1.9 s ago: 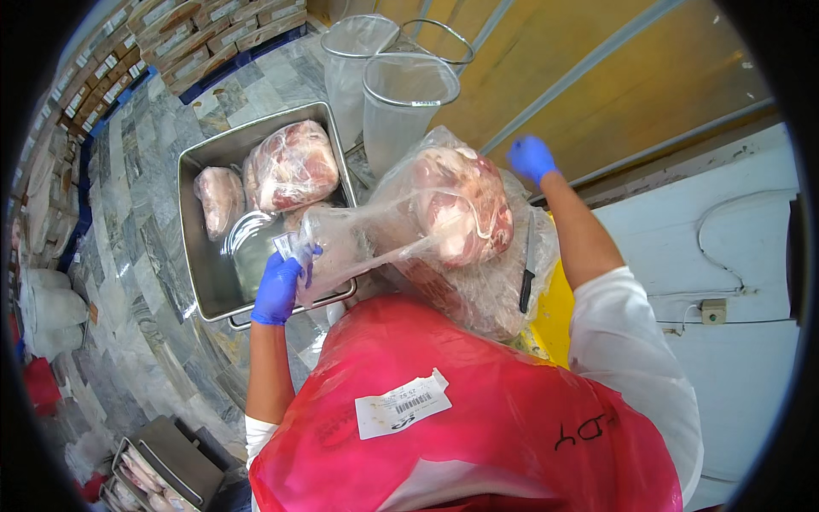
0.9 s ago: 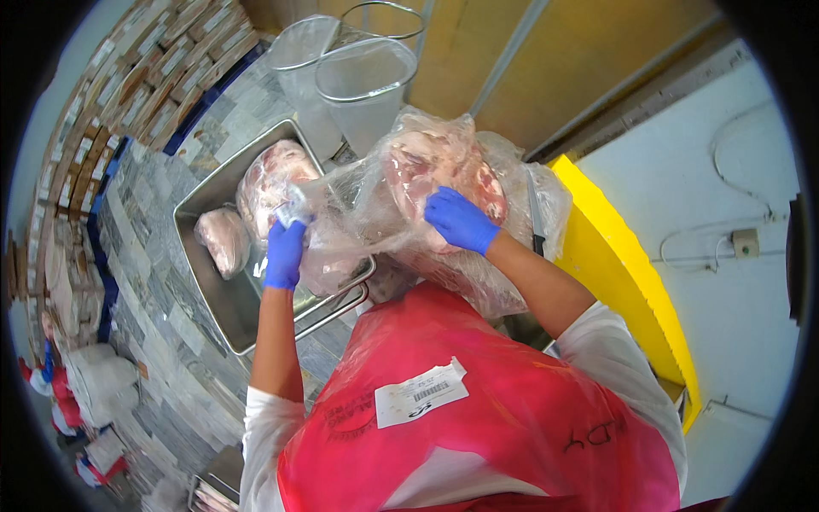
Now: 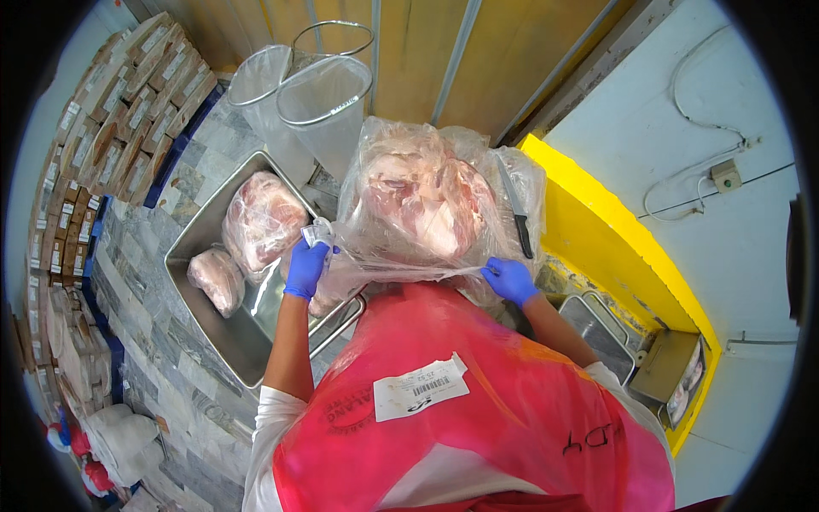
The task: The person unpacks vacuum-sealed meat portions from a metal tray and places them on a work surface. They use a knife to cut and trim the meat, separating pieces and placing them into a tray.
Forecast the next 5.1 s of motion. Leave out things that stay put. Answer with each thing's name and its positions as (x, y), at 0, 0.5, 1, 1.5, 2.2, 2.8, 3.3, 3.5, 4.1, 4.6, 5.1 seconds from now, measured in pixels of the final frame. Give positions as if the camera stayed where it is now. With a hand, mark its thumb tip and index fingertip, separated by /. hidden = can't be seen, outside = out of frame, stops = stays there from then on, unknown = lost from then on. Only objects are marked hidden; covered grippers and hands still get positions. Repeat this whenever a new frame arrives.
clear plastic vacuum bag with label: (384, 256) (378, 234) (359, 241) (378, 231) (377, 238) (358, 239) (384, 223) (380, 236) (374, 233) (370, 240) (375, 228)
left hand: (325, 238)/(330, 239) (354, 230)/(351, 225) (322, 266)/(312, 257) (360, 237)/(341, 218) (350, 246)/(337, 235) (330, 275)/(306, 252) (389, 220)/(400, 223) (369, 229)/(372, 229) (354, 224)/(357, 222) (354, 213)/(353, 217) (361, 193)/(359, 196)
right hand: (482, 270)/(491, 269) (463, 161)/(470, 156) (431, 164)/(423, 157) (452, 192)/(452, 186) (441, 273)/(435, 261) (370, 240)/(366, 226) (387, 231)/(384, 237) (405, 214)/(419, 210) (496, 202)/(502, 203) (460, 230)/(468, 237) (550, 245)/(551, 256)

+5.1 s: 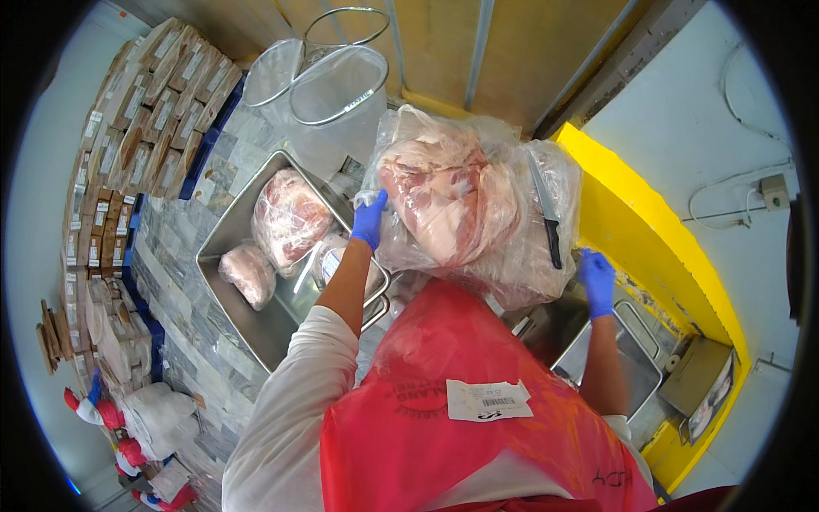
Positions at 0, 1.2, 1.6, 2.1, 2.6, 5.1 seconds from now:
large raw pork leg: (445, 192) (433, 199) (438, 198) (445, 202) (441, 202) (467, 182)
clear plastic vacuum bag with label: (399, 228) (412, 258) (418, 257) (420, 257) (417, 260) (410, 233)
left hand: (383, 192)/(384, 194) (404, 242)/(402, 238) (400, 248)/(401, 249) (398, 244)/(401, 243) (406, 239)/(409, 236) (393, 227)/(367, 205)
right hand: (584, 254)/(584, 265) (471, 178)/(488, 172) (503, 160)/(499, 164) (538, 188)/(535, 185) (471, 178)/(498, 162) (500, 198)/(528, 174)

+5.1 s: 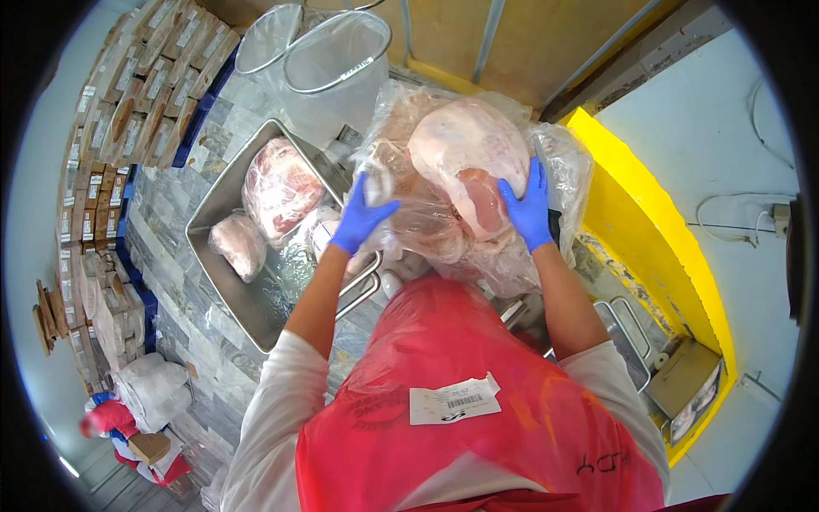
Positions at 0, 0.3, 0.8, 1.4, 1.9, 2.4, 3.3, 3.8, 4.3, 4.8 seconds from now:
large raw pork leg: (471, 164) (474, 166) (468, 166) (466, 172) (474, 178) (476, 184) (480, 202) (462, 190) stops
clear plastic vacuum bag with label: (407, 211) (432, 232) (429, 229) (450, 200) (455, 210) (458, 210) (463, 213) (434, 211) (434, 199) (442, 205)
left hand: (389, 205)/(363, 179) (452, 227)/(442, 221) (431, 229)/(420, 231) (470, 206)/(470, 206) (474, 221)/(475, 218) (451, 214)/(433, 177) (437, 202)/(447, 189) (415, 189)/(409, 170) (475, 169)/(468, 155) (450, 166)/(454, 168)
right hand: (505, 182)/(538, 160) (504, 177)/(539, 156) (516, 175)/(532, 164) (513, 190)/(489, 191) (495, 210)/(503, 180) (487, 186)/(490, 187) (488, 196)/(503, 183) (488, 218)/(505, 193) (478, 225)/(488, 195) (473, 225)/(506, 199)

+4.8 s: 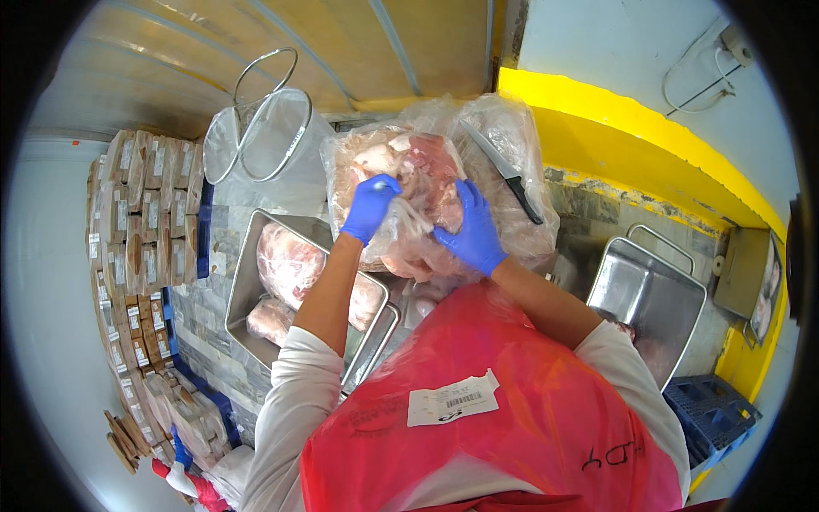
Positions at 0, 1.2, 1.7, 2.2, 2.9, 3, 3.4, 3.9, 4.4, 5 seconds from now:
large raw pork leg: (409, 202) (420, 197) (421, 188) (403, 194) (401, 196) (398, 195) (402, 192) (408, 190) (403, 188) (397, 193)
clear plastic vacuum bag with label: (403, 224) (401, 188) (401, 175) (395, 208) (387, 203) (386, 199) (382, 198) (376, 203) (391, 210) (387, 223)
black-handled knife: (504, 172) (504, 172) (504, 172) (504, 172) (504, 172) (504, 172) (504, 172) (494, 157) (499, 162) (455, 209)
left hand: (393, 188)/(397, 188) (366, 152)/(372, 141) (402, 166)/(376, 131) (395, 247)/(392, 240) (389, 166)/(380, 157) (382, 157)/(372, 149) (374, 149)/(360, 129) (363, 189)/(343, 178) (402, 199)/(397, 173) (412, 197)/(409, 170)
right hand: (435, 228)/(456, 191) (464, 196)/(468, 185) (438, 133)/(442, 136) (468, 190)/(472, 174) (437, 204)/(442, 169) (433, 202)/(442, 165) (427, 181)/(432, 149) (502, 177)/(511, 170) (520, 194)/(531, 183) (505, 239)/(500, 213)

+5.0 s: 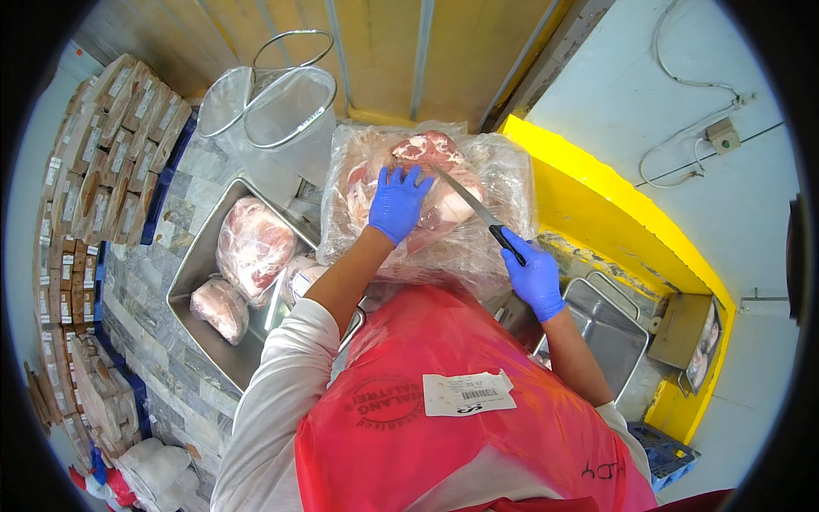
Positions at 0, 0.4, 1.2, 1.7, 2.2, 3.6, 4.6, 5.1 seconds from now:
black-handled knife: (482, 214) (478, 212) (478, 198) (470, 156) (464, 192) (420, 131) (452, 198) (467, 185)
left hand: (423, 201)/(427, 176) (435, 205)/(437, 192) (413, 181)/(385, 155) (419, 187)/(399, 155) (422, 192)/(403, 160) (435, 208)/(430, 183) (422, 199)/(420, 172) (432, 191)/(427, 165)
right hand: (507, 254)/(508, 230) (507, 256)/(508, 233) (511, 249)/(509, 226) (517, 187)/(510, 176) (493, 247)/(492, 219) (470, 134)/(463, 130) (477, 238)/(478, 214) (500, 223)/(498, 200)

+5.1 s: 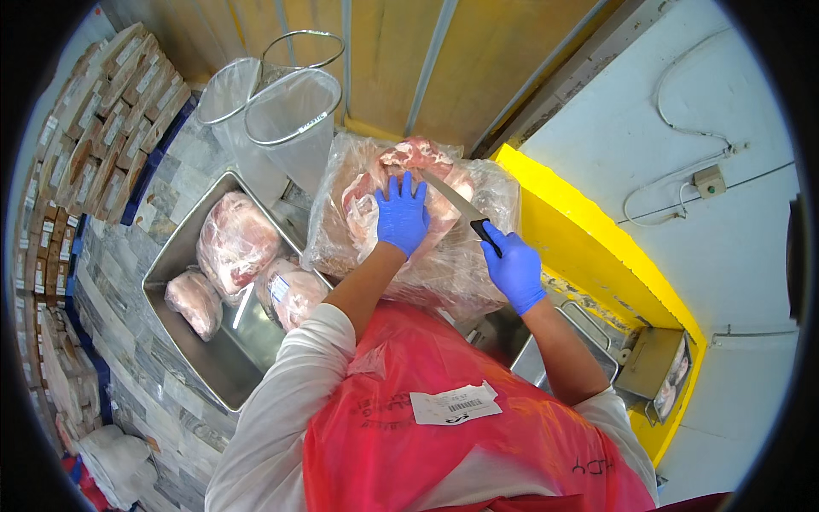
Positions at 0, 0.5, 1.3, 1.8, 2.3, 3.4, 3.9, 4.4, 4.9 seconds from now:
large raw pork leg: (406, 198) (406, 198) (406, 198) (411, 202) (416, 202) (407, 200) (399, 204) (390, 213) (394, 208)
clear plastic vacuum bag with label: (394, 228) (394, 228) (394, 228) (400, 225) (406, 222) (412, 227) (395, 214) (373, 211) (376, 194)
black-handled knife: (463, 207) (437, 170) (492, 164) (521, 242) (503, 220) (511, 223) (511, 223) hidden hidden
left hand: (422, 209)/(421, 183) (431, 214)/(426, 185) (424, 226)/(426, 202) (424, 196)/(425, 191) (428, 204)/(427, 195) (397, 228)/(403, 216) (361, 220)/(371, 209) (346, 220)/(322, 194) (342, 174)/(336, 159)
right hand: (487, 246)/(487, 224) (472, 195)/(467, 188) (524, 185)/(520, 172) (521, 284)/(526, 275) (478, 258)/(489, 240) (427, 226)/(430, 224) (427, 178)/(425, 160) stops

